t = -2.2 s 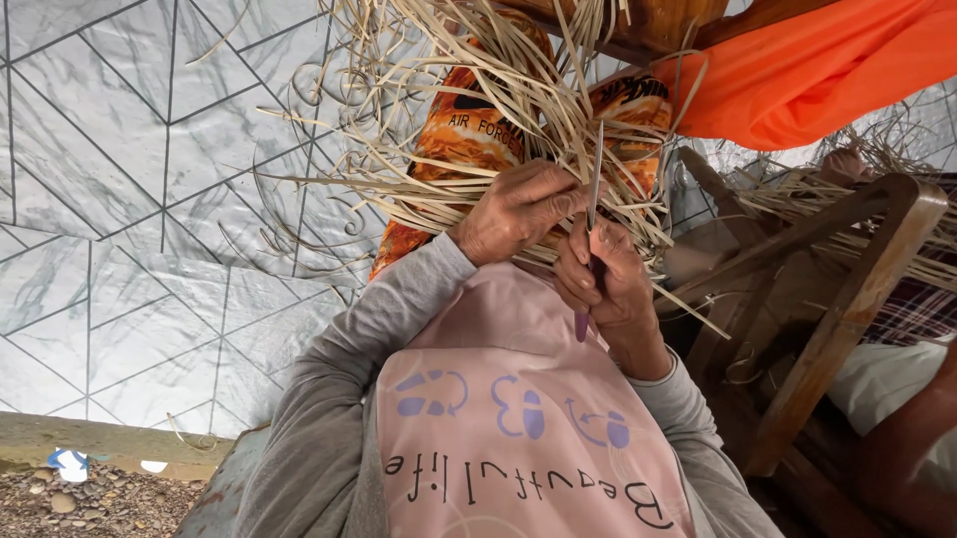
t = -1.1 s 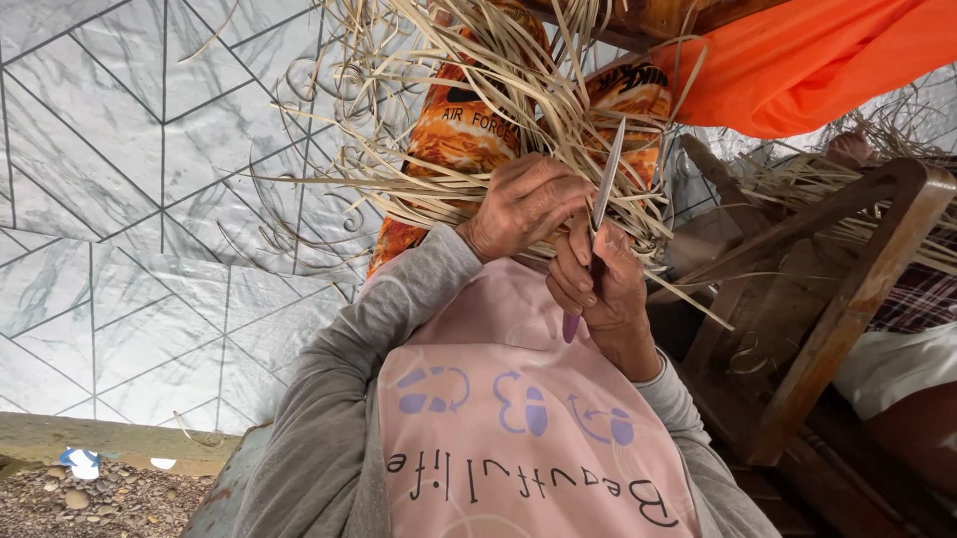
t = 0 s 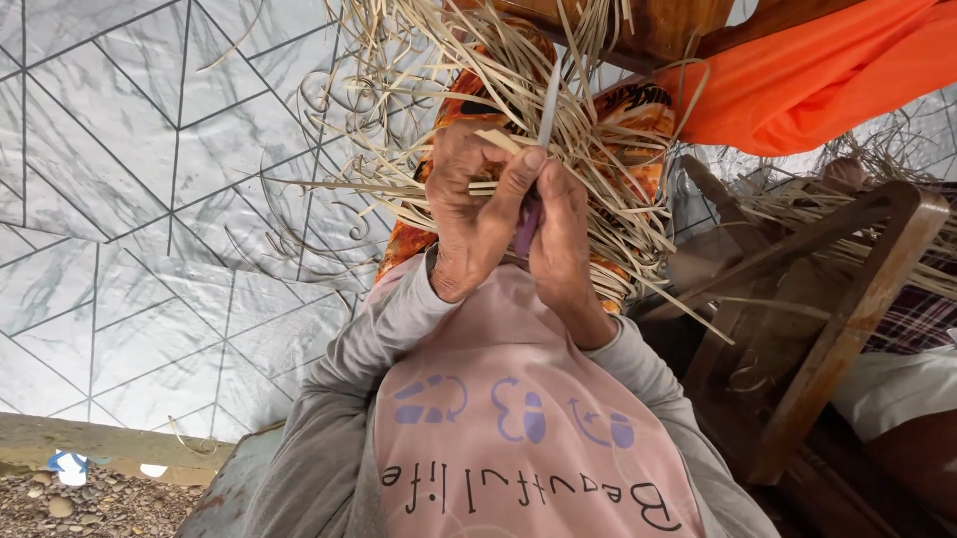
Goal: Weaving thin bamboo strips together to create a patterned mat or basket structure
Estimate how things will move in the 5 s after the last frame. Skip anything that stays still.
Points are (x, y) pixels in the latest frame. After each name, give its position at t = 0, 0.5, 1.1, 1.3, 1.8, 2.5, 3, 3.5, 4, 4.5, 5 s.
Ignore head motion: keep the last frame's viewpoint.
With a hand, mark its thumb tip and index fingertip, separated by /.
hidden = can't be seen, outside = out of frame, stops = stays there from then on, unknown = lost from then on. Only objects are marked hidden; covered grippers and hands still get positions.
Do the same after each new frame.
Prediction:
knife with purple handle: (541, 152) (506, 150) (491, 150) (501, 153) (483, 153) (537, 164) (547, 185) (656, 109) outside outside outside
single long bamboo strip: (505, 143) (477, 156) (281, 161) (269, 172) (411, 154) (372, 152) (360, 175) (352, 115) (225, 71) (353, 65) (511, 134)
left hand: (537, 151)/(523, 163) (447, 149)/(461, 167) (107, 162)/(126, 169) outside (454, 183)/(465, 164) (254, 134)/(271, 134) (97, 142)/(110, 131) (52, 134)/(74, 125) (20, 121)/(37, 109) (357, 62)/(362, 50) (495, 168)/(502, 180)
right hand: (523, 186)/(511, 208) (515, 148)/(496, 196) (503, 144)/(485, 187) (513, 146)/(496, 188) (486, 147)/(469, 172) (527, 171)/(516, 204) (534, 198)/(529, 222) (672, 84)/(636, 132) outside (581, 33)/(564, 23) (518, 144)/(496, 127)

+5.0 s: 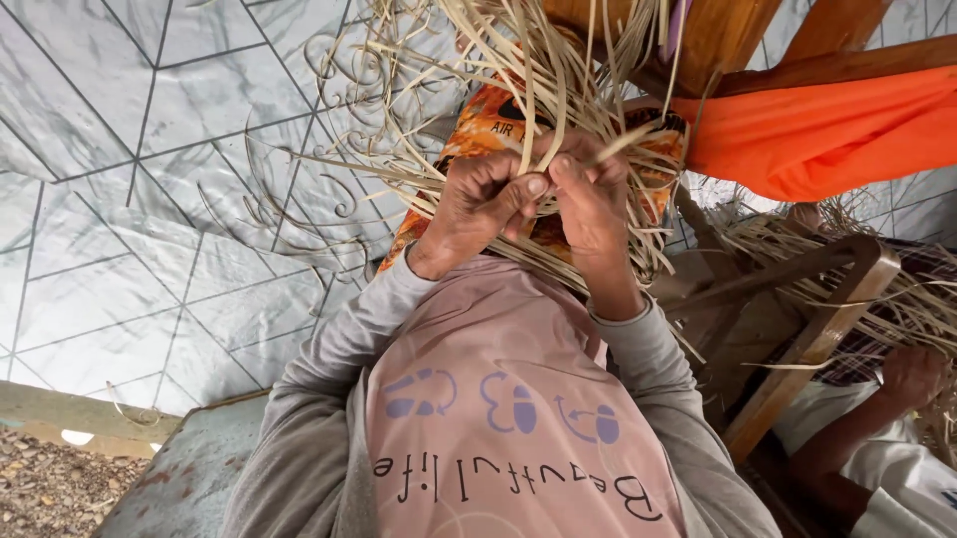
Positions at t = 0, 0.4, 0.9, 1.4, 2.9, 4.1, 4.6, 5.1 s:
single long bamboo strip: (556, 149) (578, 134) (587, 121) (625, 132) hidden hidden hidden hidden
bundle of partly woven bamboo strips: (568, 179) (568, 179) (568, 179) (597, 161) (573, 167) (566, 171) stops
left hand: (535, 181)/(539, 194) (508, 198)/(510, 210) (476, 211)/(488, 204) (607, 162)/(621, 143) (578, 160)/(566, 158) (577, 153)/(580, 164) (578, 156)/(565, 158) (578, 170)/(567, 161)
right hand: (563, 162)/(541, 140) (631, 94)/(625, 94) (700, 40)/(699, 41) (624, 165)/(630, 151) (615, 153)/(619, 150) (588, 179)/(598, 184) (617, 176)/(622, 181) (610, 179)/(609, 176)

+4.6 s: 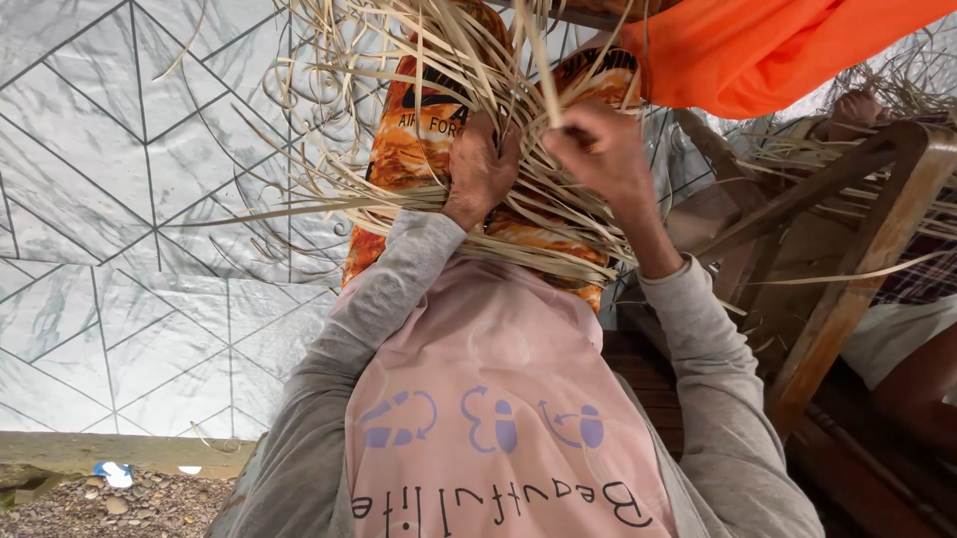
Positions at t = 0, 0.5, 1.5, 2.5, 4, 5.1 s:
bundle of partly woven bamboo strips: (520, 142) (525, 143) (525, 135) (533, 133) (537, 136) (539, 125)
left hand: (514, 127)/(504, 131) (522, 139)/(508, 133) (513, 134)/(515, 133) (524, 126)/(518, 126) (532, 112)/(511, 127) (523, 120)/(507, 115)
right hand: (549, 142)/(557, 145) (544, 146)/(547, 141) (538, 128)/(543, 114) (547, 143)/(551, 138) (552, 144)/(563, 143) (556, 114)/(554, 99)

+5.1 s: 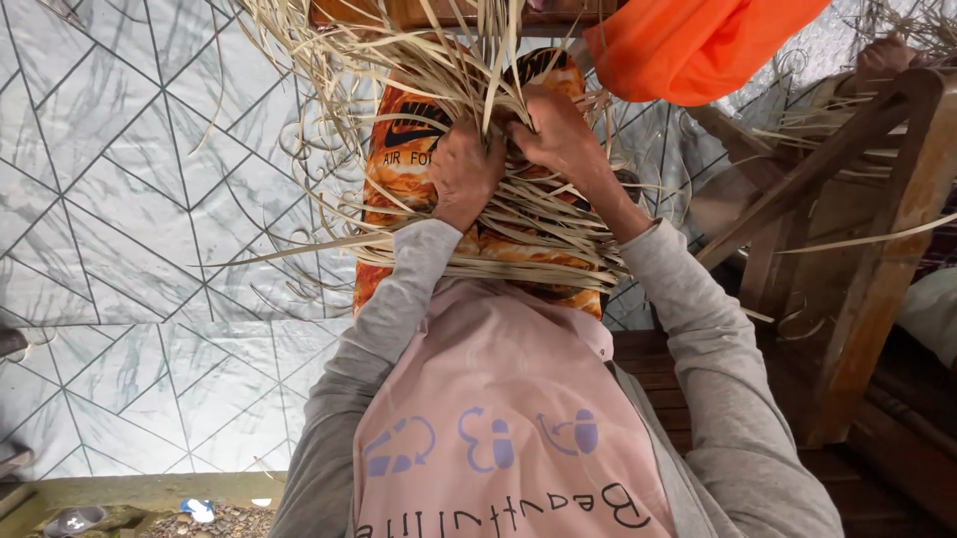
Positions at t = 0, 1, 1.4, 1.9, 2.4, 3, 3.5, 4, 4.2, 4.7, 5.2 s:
bundle of partly woven bamboo strips: (502, 142) (511, 148) (515, 148) (516, 143) (509, 148) (499, 150) (483, 163) (472, 173) (469, 177) (447, 181) (448, 183)
left hand: (491, 138)/(477, 135) (492, 133)/(484, 123) (496, 149)/(493, 128) (497, 136)/(492, 136) (493, 135)/(491, 142) (489, 131)/(486, 132) (432, 64)/(432, 64) (475, 164)/(444, 135) (451, 182)/(437, 202) (433, 189)/(438, 194) (443, 186)/(442, 186)
right hand: (516, 129)/(512, 115) (529, 132)/(534, 133) (515, 127)/(536, 135) (532, 123)/(527, 104) (520, 143)/(524, 126) (495, 162)/(505, 134) (539, 212)/(554, 179) (616, 209)/(622, 197) (555, 186)/(550, 175) (446, 186)/(444, 178) (462, 203)/(464, 206)

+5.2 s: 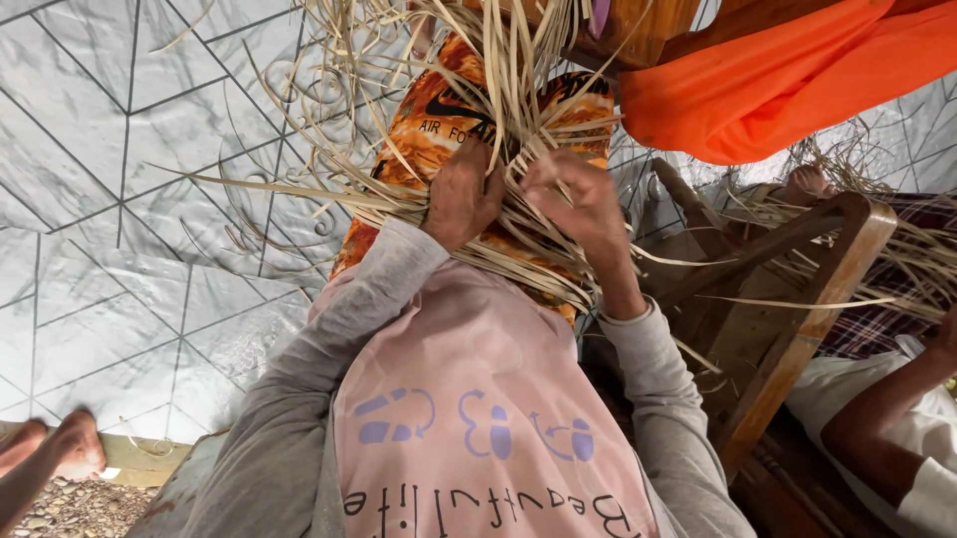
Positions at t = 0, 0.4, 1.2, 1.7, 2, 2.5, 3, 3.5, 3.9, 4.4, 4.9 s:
bundle of partly woven bamboo strips: (508, 164) (515, 168) (514, 172) (525, 174) (528, 173) (529, 170) (524, 172) (522, 167) (521, 167) (516, 181) (515, 175)
left hand: (494, 167)/(493, 167) (501, 169)/(496, 170) (501, 167)/(508, 166) (507, 159)/(506, 158) (507, 162)/(508, 159) (512, 167)/(508, 161) (510, 176)/(507, 169) (514, 152)/(507, 159) (511, 130)/(491, 174) (499, 174)/(502, 174) (498, 181)/(494, 178)
right hand: (525, 186)/(526, 189) (526, 178)/(523, 189) (516, 182)/(528, 167) (529, 180)/(542, 191) (537, 182)/(542, 166) (535, 180)/(531, 174) (548, 169)/(540, 164) (830, 204)/(870, 191) (630, 220)/(626, 208) (521, 196)/(524, 193) (663, 111)/(644, 90)

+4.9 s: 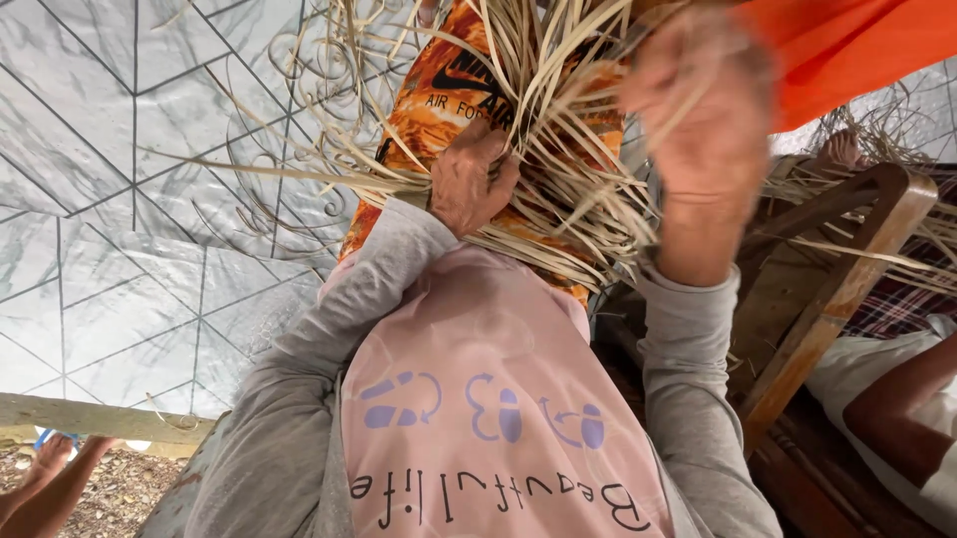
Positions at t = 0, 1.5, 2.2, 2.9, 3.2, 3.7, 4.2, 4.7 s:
bundle of partly woven bamboo strips: (523, 152) (535, 118) (509, 108) (544, 185) (540, 190) (547, 193) (556, 193) (565, 178)
left hand: (505, 159)/(500, 156) (532, 138)/(514, 148) (497, 119)/(494, 110) (549, 197)/(544, 214) (463, 151)/(428, 179) (325, 56)/(334, 62) (260, 38)/(271, 30) (592, 242)/(625, 199)
right hand: (688, 80)/(667, 57) (540, 207)/(557, 210) (694, 222)/(698, 213) (593, 202)/(580, 203) (708, 250)/(699, 243) (876, 321)/(860, 320) outside (682, 218)/(660, 231)

